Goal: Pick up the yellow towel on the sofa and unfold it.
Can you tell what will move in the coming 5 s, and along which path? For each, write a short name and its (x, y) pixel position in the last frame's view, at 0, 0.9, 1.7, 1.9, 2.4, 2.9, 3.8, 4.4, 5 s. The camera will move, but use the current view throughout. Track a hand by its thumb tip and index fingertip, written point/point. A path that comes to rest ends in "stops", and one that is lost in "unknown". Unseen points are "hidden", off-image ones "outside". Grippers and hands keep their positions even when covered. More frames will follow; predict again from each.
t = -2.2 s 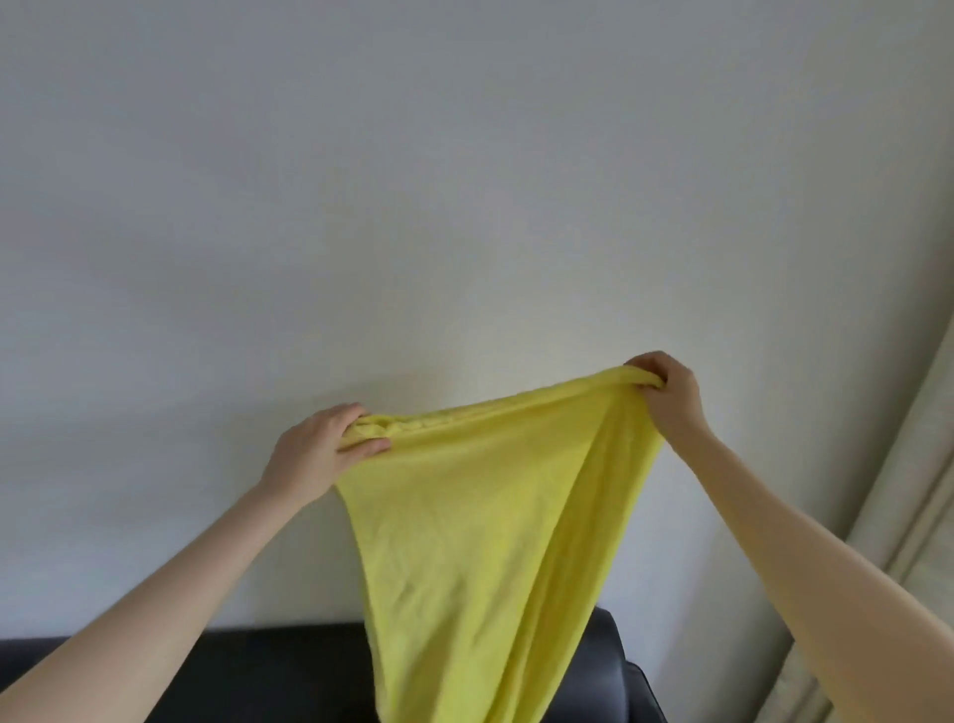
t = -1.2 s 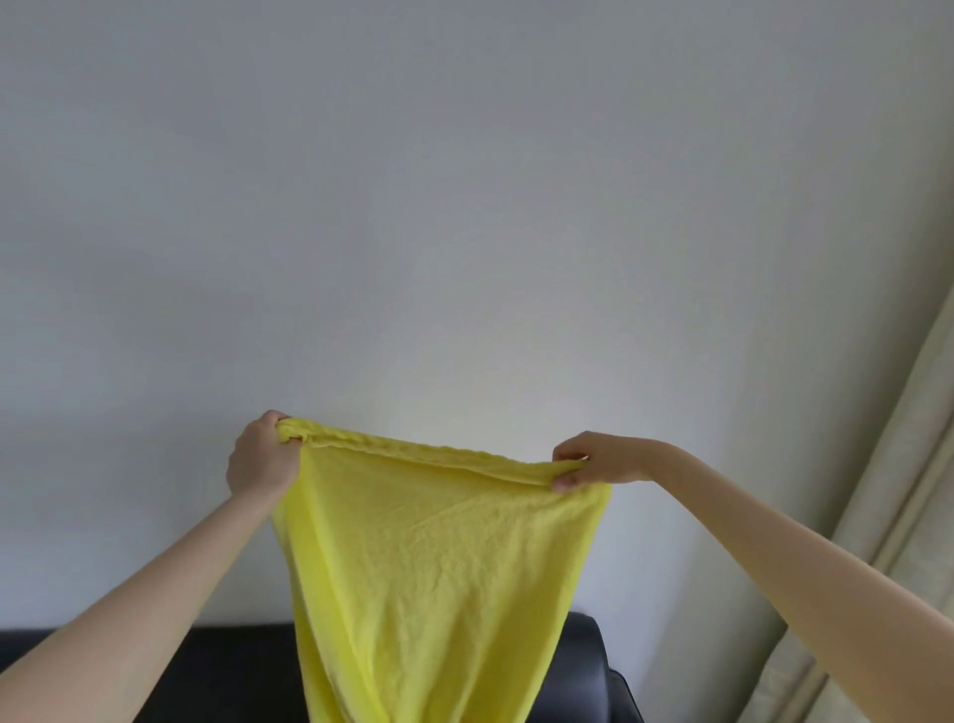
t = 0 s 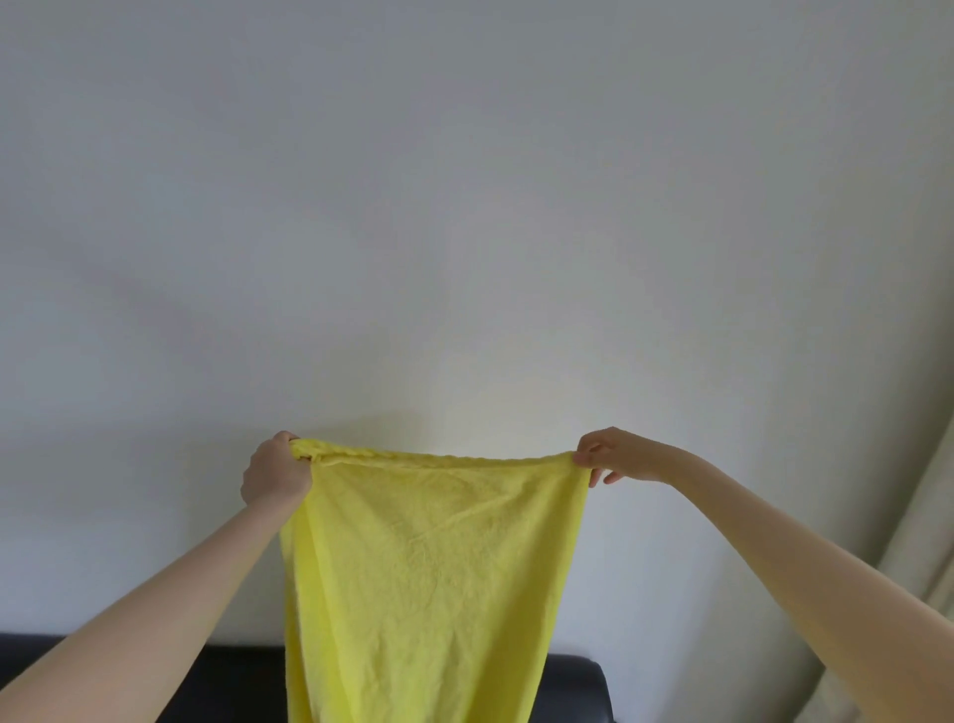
yellow towel: (425, 589) (440, 590) (414, 617) (412, 618) (427, 625) (445, 648) (381, 684) (411, 641) (483, 651)
left hand: (300, 458)/(297, 448) (328, 454)/(312, 444) (307, 482)/(290, 472) (302, 485)/(290, 477) (368, 562)/(358, 523) (455, 498)/(452, 504) (444, 442)/(437, 455) (286, 413)/(288, 429) (186, 455)/(192, 466)
right hand: (574, 460)/(583, 471) (583, 447)/(587, 438) (570, 477)/(580, 463) (584, 473)/(576, 465) (493, 467)/(490, 436) (480, 484)/(487, 457) (423, 626)/(423, 595) (579, 582)/(567, 573) (670, 443)/(667, 462)

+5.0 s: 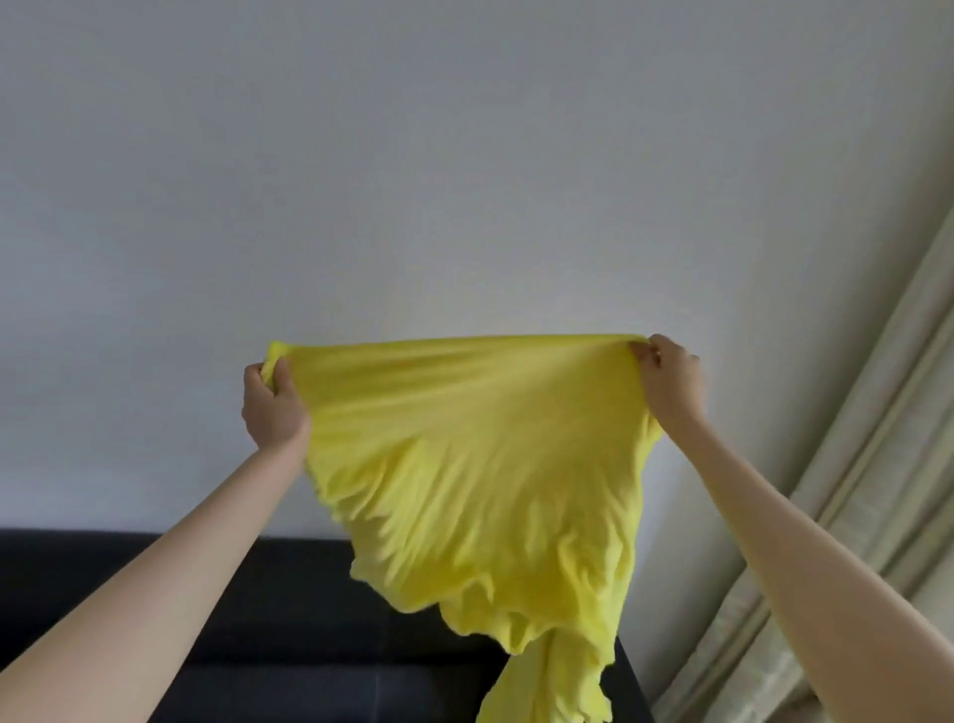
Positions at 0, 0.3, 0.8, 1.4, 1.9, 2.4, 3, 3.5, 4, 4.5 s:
yellow towel: (499, 492) (541, 556) outside (327, 603) (289, 607) (374, 590) (246, 628) (330, 568) (318, 603) (313, 687)
left hand: (278, 360)/(277, 372) (349, 420)/(347, 432) (468, 521)/(473, 519) (305, 375)/(331, 351) (173, 399)/(189, 387) (169, 476)/(186, 462) (216, 388)/(247, 348) (164, 421)/(185, 403) (223, 475)/(224, 424) (371, 498)/(368, 481)
right hand: (635, 352)/(633, 367) (596, 416)/(615, 440) (503, 521)/(530, 539) (400, 583)/(412, 546) (490, 452)/(471, 459) (483, 473)/(492, 492) (380, 614)/(385, 614) (496, 409)/(497, 418) (500, 409)/(508, 427) (371, 437)/(380, 450)

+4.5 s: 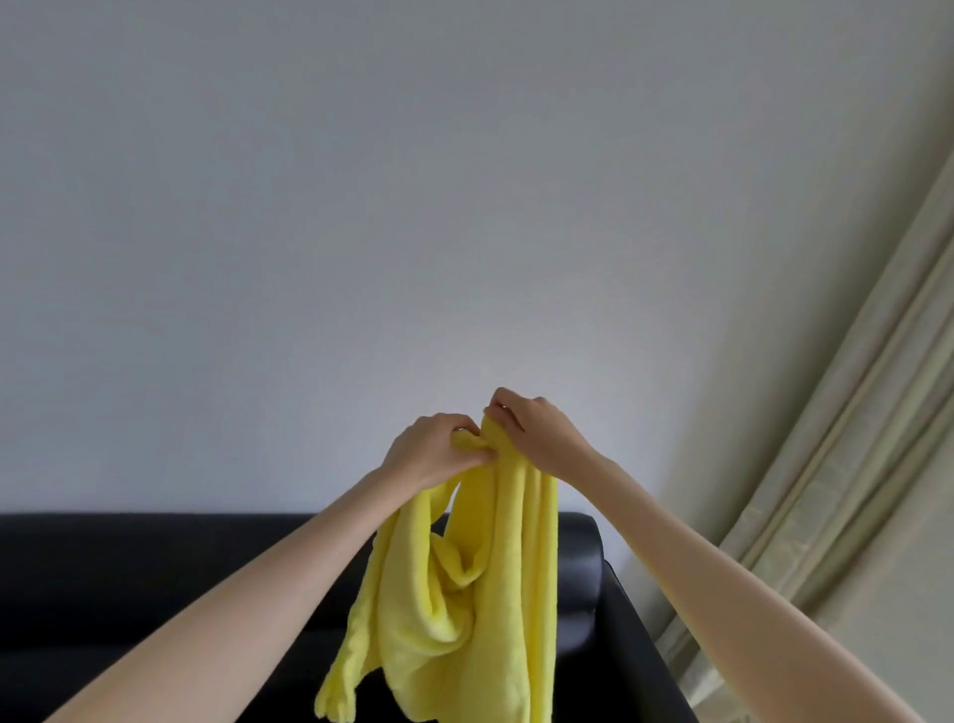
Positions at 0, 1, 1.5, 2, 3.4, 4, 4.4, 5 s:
yellow towel: (470, 596) (408, 537) (366, 562) (450, 506) (478, 583) (483, 594) (458, 583) (424, 557)
left hand: (499, 452)/(483, 441) (422, 331)/(421, 328) (367, 338)/(366, 335) (313, 363)/(309, 359) (466, 364)/(462, 369) (502, 484)/(478, 470) (486, 384)/(468, 394) (339, 353)/(328, 370)
right hand: (494, 403)/(496, 415) (472, 554)/(460, 549) (442, 529)/(451, 533) (576, 332)/(579, 338) (528, 467)/(547, 444) (501, 453)/(505, 446) (532, 527)/(526, 503) (575, 451)/(585, 456)

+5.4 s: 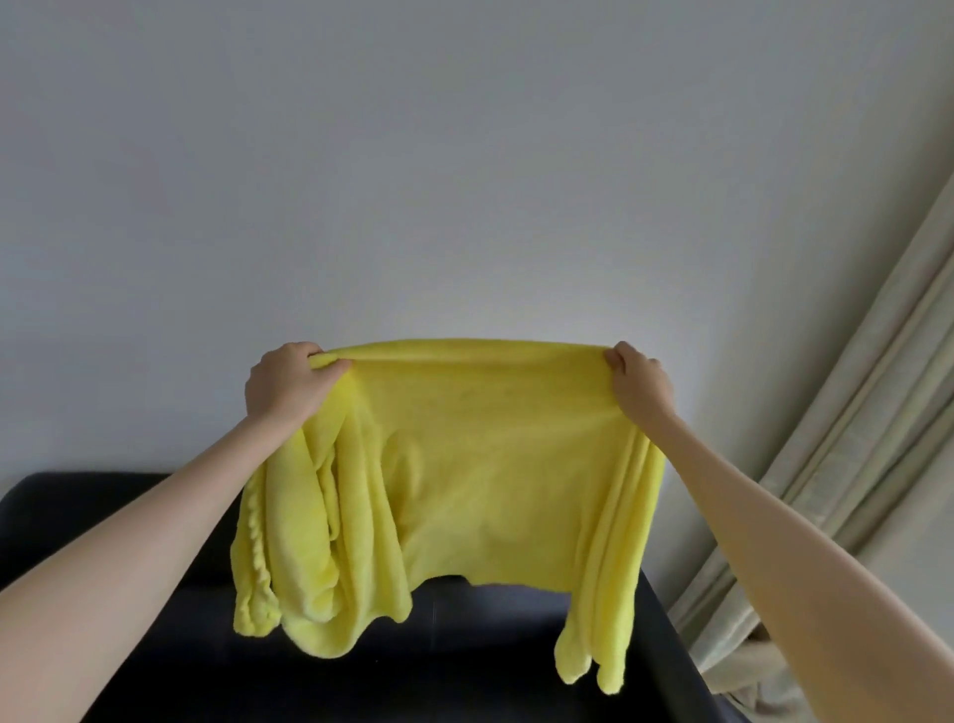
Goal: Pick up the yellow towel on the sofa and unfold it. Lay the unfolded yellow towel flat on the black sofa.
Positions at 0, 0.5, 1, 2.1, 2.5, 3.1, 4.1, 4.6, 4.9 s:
yellow towel: (447, 477) (454, 591) outside outside outside outside outside outside outside
left hand: (345, 356)/(327, 376) (364, 523)/(333, 534) (411, 613)/(382, 607) outside/(273, 710) outside outside outside outside outside
right hand: (614, 357)/(610, 371) (622, 497)/(617, 514) (605, 577)/(596, 580) (290, 612)/(279, 622) (261, 575)/(251, 587) (200, 579)/(181, 593) (80, 659)/(71, 669) (8, 692)/(12, 678) outside

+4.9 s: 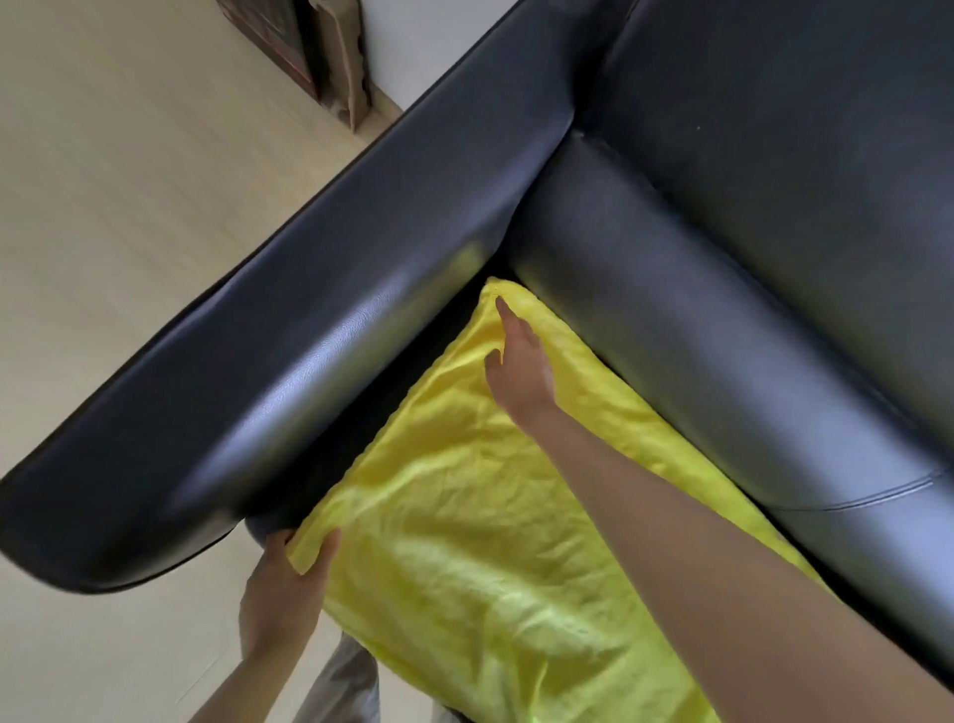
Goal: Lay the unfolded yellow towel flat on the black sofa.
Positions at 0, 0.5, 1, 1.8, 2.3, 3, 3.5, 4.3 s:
yellow towel: (522, 559) (545, 582) (556, 603) (640, 632) (722, 707) outside outside outside
left hand: (333, 531)/(302, 541) (294, 516)/(267, 532) (295, 534)/(229, 550) (448, 585)/(385, 466) (536, 616)/(566, 521) outside outside outside
right hand: (499, 354)/(503, 297) (452, 440)/(480, 379) (453, 413)/(486, 366) (545, 527)/(598, 490) (638, 583)/(671, 540) outside outside outside

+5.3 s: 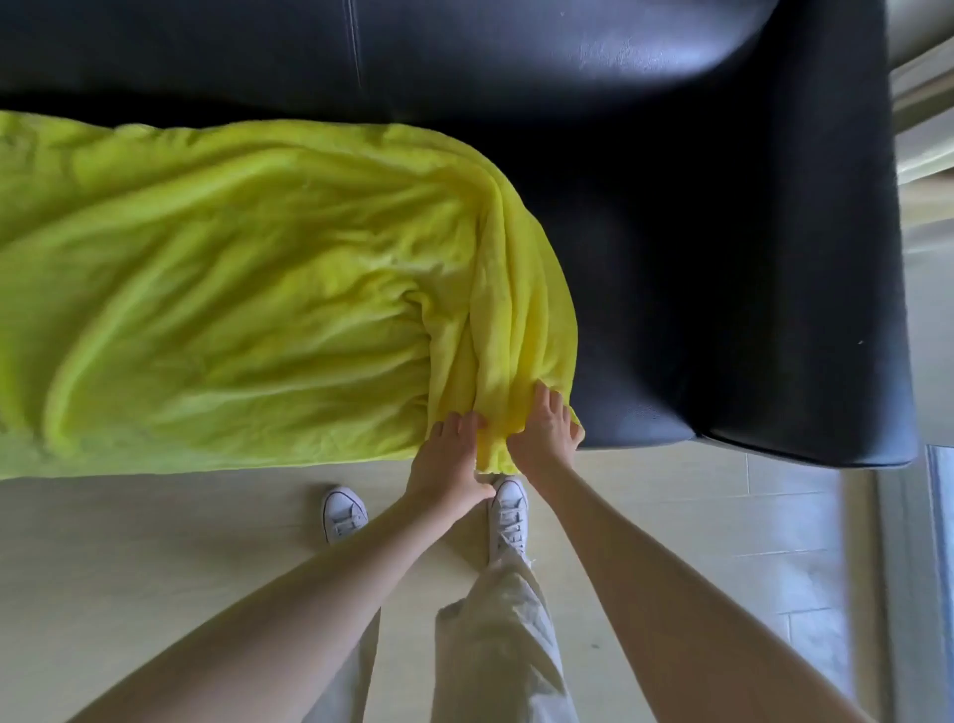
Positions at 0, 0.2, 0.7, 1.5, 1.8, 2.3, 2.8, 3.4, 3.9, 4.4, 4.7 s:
yellow towel: (276, 298) (298, 299) (405, 304) (426, 266) (457, 279) (517, 274) (489, 238) (518, 254) (528, 248) (534, 234) (535, 226)
left hand: (491, 486)/(481, 427) (499, 454)/(485, 412) (639, 328)/(581, 297) (612, 39)/(622, 49) outside (790, 6)/outside (637, 251)/(631, 230) (663, 327)/(676, 291) (652, 297)/(664, 251) (640, 205)/(633, 161) (633, 229)/(657, 206)
right hand: (523, 439)/(540, 384) (529, 442)/(537, 378) (707, 279)/(696, 264) (672, 277)/(691, 228) (708, 274)/(693, 292) (702, 314)/(708, 336) (697, 391)/(695, 405) (696, 426)/(709, 428) (677, 409)/(674, 387) (663, 333)/(682, 337) (660, 362)/(695, 349)

